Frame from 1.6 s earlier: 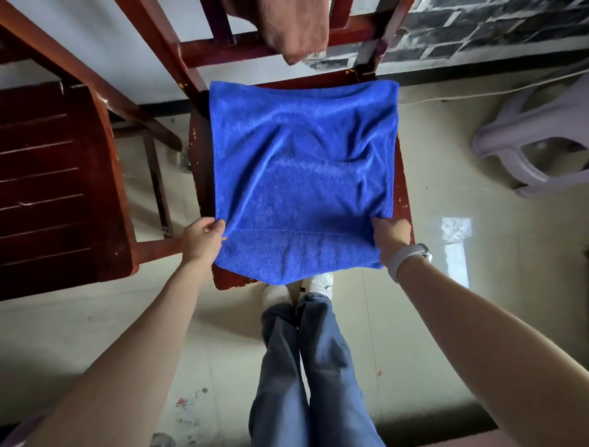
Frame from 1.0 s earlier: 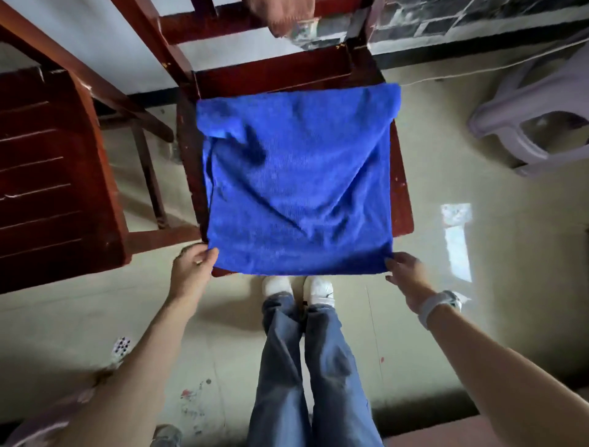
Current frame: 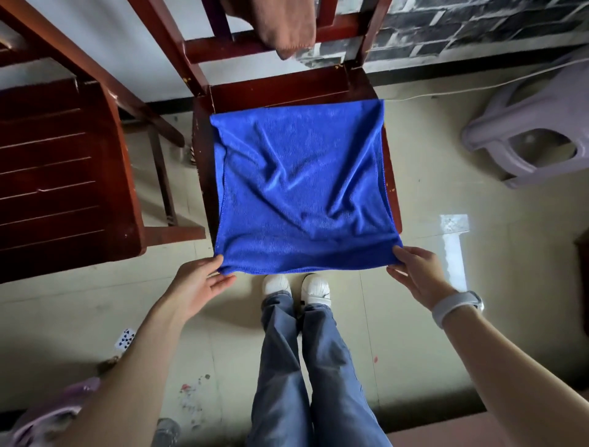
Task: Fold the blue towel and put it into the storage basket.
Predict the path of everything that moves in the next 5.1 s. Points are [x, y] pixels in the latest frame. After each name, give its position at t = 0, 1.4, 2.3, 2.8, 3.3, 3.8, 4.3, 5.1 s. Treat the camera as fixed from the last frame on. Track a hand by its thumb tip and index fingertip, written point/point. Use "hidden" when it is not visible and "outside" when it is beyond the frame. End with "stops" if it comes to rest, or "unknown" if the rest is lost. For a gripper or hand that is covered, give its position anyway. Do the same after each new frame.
blue towel: [302, 187] [304, 193] [306, 182] [334, 99] [312, 102] [311, 211] [323, 174] [295, 178]
left hand: [225, 259]/[230, 261] [216, 256]/[221, 256] [179, 230]/[172, 222] outside outside outside outside outside
right hand: [392, 247]/[389, 254] [420, 224]/[425, 244] [459, 212]/[453, 200] outside outside outside outside outside

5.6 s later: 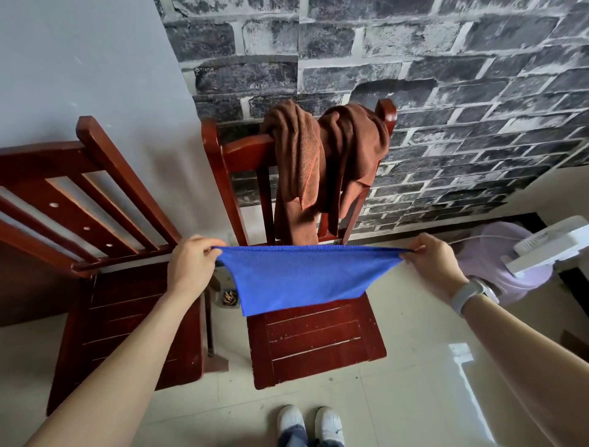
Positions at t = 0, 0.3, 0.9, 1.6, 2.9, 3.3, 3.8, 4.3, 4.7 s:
blue towel: [306, 275] [309, 257] [306, 332] [306, 315] [303, 306] [306, 307] [304, 308] [304, 306] [278, 301]
left hand: [215, 251]/[221, 246] [216, 260]/[221, 255] [241, 401]/[247, 398] [250, 317]/[252, 314] [284, 303]/[282, 289] [269, 297]/[261, 283] [294, 326]/[286, 308] [292, 324]/[286, 305] [256, 325]/[266, 324]
right hand: [402, 254]/[405, 252] [399, 257]/[403, 254] [382, 395]/[381, 392] [368, 323]/[369, 319] [313, 301]/[308, 288] [347, 288]/[349, 274] [357, 307]/[359, 308] [355, 309]/[356, 309] [279, 303]/[279, 303]

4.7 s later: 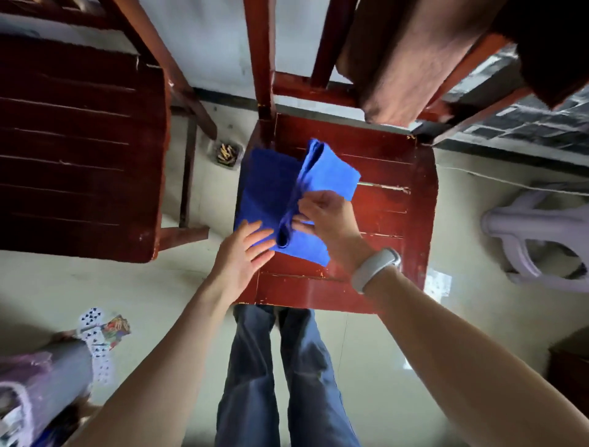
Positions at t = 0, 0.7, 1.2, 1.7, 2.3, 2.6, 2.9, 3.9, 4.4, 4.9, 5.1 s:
blue towel: [296, 198] [283, 204] [284, 204] [284, 204] [288, 200] [290, 203] [290, 204] [330, 218] [399, 318] outside outside
left hand: [249, 221]/[265, 223] [255, 236]/[255, 220] [252, 230]/[253, 222] [237, 220]/[236, 225] [275, 226]/[265, 196] [275, 214]/[271, 182] [275, 182]/[272, 161] [304, 191]/[311, 187] [371, 271]/[370, 233] outside outside
right hand: [299, 203]/[298, 205] [287, 161]/[286, 148] [293, 163]/[289, 155] [279, 147]/[279, 140] [291, 211]/[290, 181] [301, 196]/[305, 169] [324, 203]/[331, 192] [367, 234]/[366, 236] [455, 345]/[461, 328] outside outside

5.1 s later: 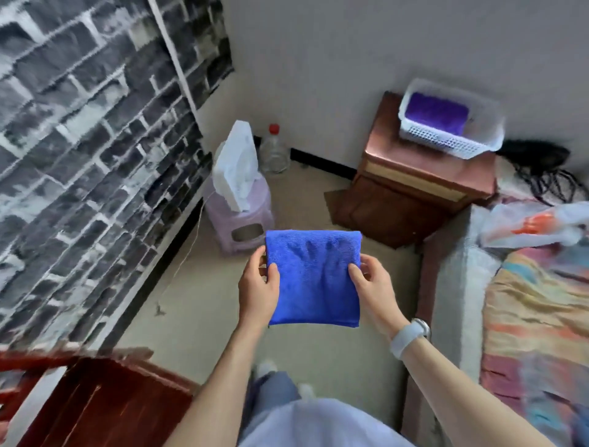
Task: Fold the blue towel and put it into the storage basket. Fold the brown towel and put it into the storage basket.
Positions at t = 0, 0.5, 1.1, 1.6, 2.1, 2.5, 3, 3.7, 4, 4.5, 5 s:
blue towel: [314, 277] [400, 149] [446, 102] [440, 114] [431, 124] [428, 121] [428, 121] hidden hidden hidden hidden
left hand: [269, 267]/[267, 249] [372, 130]/[372, 121] [424, 86]/[420, 79] [430, 106]/[424, 102] [428, 113]/[421, 104] [414, 78]/[407, 74] [301, 159]/[287, 159] outside outside outside outside
right hand: [346, 265]/[344, 258] [431, 148]/[432, 144] [476, 100]/[475, 95] [464, 107]/[463, 101] [439, 120]/[442, 112] [440, 84]/[432, 87] [336, 144]/[345, 148] outside outside outside outside

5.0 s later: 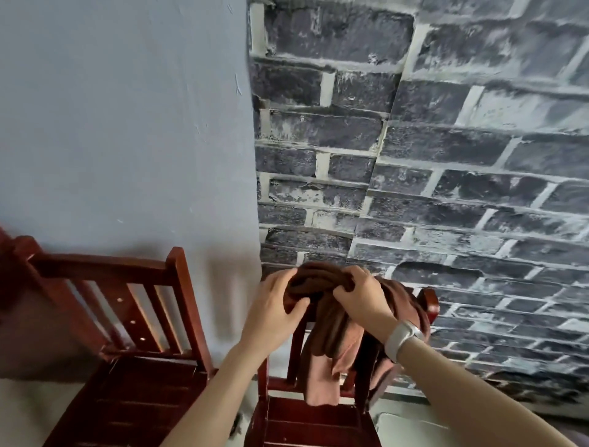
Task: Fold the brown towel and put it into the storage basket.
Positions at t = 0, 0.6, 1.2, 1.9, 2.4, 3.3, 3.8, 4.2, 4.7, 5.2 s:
brown towel: [329, 324] [403, 400] outside [352, 442] outside outside outside outside outside outside
left hand: [305, 293]/[296, 265] [405, 375]/[410, 371] outside [342, 402]/[344, 406] outside outside outside outside [256, 416]/[270, 404] outside
right hand: [338, 287]/[339, 271] [477, 387]/[465, 372] outside outside outside outside outside outside outside outside

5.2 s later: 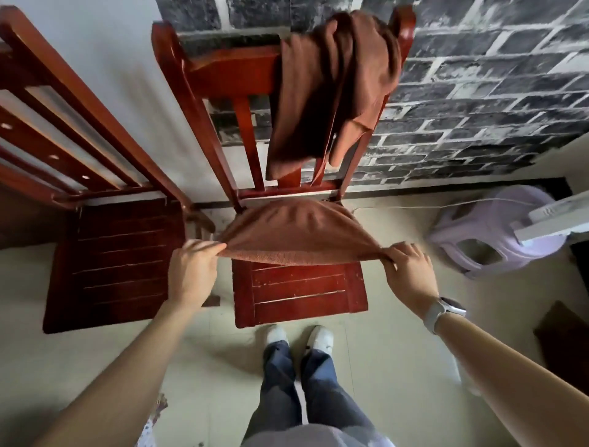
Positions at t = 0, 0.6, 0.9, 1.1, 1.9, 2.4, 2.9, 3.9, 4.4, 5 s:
brown towel: [299, 235] [297, 266] [298, 267] [296, 267] [297, 278] [297, 279] [297, 292] [402, 151] [379, 207] [334, 223]
left hand: [210, 261]/[222, 249] [245, 301]/[249, 293] [258, 243]/[259, 231] [260, 228]/[259, 214] [257, 244]/[258, 244] [257, 242]/[258, 240] [240, 266]/[243, 264] [254, 30]/[257, 20] [251, 112]/[255, 111] [224, 167]/[230, 156]
right hand: [385, 260]/[381, 257] [349, 304]/[342, 299] [342, 246]/[340, 237] [337, 232]/[338, 215] [347, 248]/[346, 244] [347, 248]/[346, 246] [374, 274]/[370, 273] outside [585, 175]/[574, 165] [492, 197]/[484, 190]

